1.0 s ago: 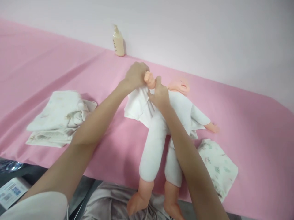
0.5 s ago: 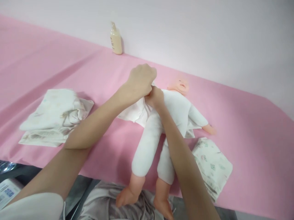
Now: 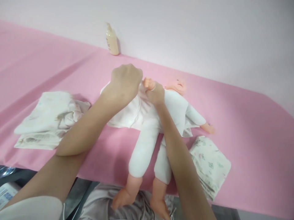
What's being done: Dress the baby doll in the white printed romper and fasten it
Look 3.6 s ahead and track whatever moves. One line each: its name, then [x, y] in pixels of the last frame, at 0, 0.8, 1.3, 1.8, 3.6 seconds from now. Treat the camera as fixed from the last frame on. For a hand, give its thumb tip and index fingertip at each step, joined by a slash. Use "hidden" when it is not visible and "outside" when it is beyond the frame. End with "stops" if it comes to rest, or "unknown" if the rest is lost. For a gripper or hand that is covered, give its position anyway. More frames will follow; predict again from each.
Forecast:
baby doll: [157, 119] [157, 118] [153, 124] [155, 121] [157, 120]
white printed long-sleeved baby top: [131, 114] [130, 100] [135, 94] [134, 111] [137, 116]
left hand: [140, 80]/[140, 84] [145, 73]/[146, 74] [166, 103]/[174, 110] [145, 86]/[146, 83] [156, 95]/[157, 95]
right hand: [148, 91]/[145, 88] [138, 89]/[141, 85] [134, 86]/[133, 87] [149, 95]/[153, 91] unknown

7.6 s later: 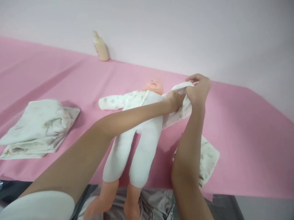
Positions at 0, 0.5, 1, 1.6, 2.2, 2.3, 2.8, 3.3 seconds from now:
white printed long-sleeved baby top: [177, 113] [173, 114] [152, 107] [149, 107] [161, 112] [167, 110] [171, 118] [173, 106]
right hand: [191, 90]/[185, 83] [162, 102]/[157, 93] [152, 97]/[151, 93] [151, 94]/[149, 96] [161, 95]/[156, 94] [170, 94]/[165, 90] [171, 111]/[168, 107] [192, 96]/[191, 88]

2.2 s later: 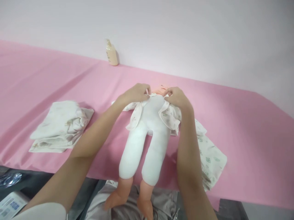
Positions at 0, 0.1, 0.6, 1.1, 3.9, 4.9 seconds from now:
white printed long-sleeved baby top: [168, 114] [174, 113] [177, 120] [179, 109] [172, 167] [172, 167]
left hand: [146, 96]/[148, 95] [134, 90]/[137, 87] [141, 108]/[147, 97] [146, 97]/[150, 94] outside outside
right hand: [169, 98]/[164, 97] [178, 97]/[172, 94] [178, 114]/[175, 109] [199, 100]/[197, 92] unknown

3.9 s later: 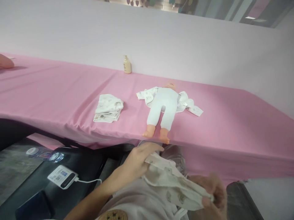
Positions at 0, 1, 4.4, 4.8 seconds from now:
white leaf-print baby pants: [175, 182] [165, 181] [172, 171] [176, 177]
left hand: [152, 158]/[162, 152] [164, 160]/[172, 160] [167, 169]/[173, 172] [171, 205]/[174, 194]
right hand: [211, 197]/[210, 197] [168, 163]/[164, 159] unknown

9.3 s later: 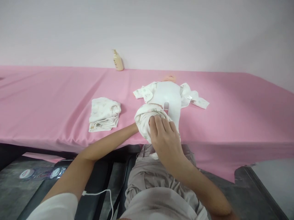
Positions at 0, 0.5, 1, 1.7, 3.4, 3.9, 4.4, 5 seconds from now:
white leaf-print baby pants: [149, 119] [150, 128] [156, 119] [158, 136] [158, 124] [160, 123] [159, 123] [163, 125]
right hand: [156, 125]/[152, 119] [154, 117]/[152, 106] [149, 125]/[148, 113] [170, 130]/[168, 124] [164, 111]/[164, 108] [163, 111]/[163, 112] [164, 113]/[163, 112] [169, 108]/[169, 110]

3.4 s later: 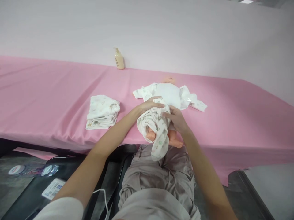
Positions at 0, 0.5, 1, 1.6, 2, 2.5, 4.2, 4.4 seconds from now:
white leaf-print baby pants: [156, 124] [158, 124] [158, 123] [162, 126] [162, 126] [161, 125] stops
right hand: [163, 112]/[164, 109] [163, 112]/[162, 113] [163, 114]/[162, 113] [168, 109]/[168, 111] [176, 104]/[169, 109] unknown

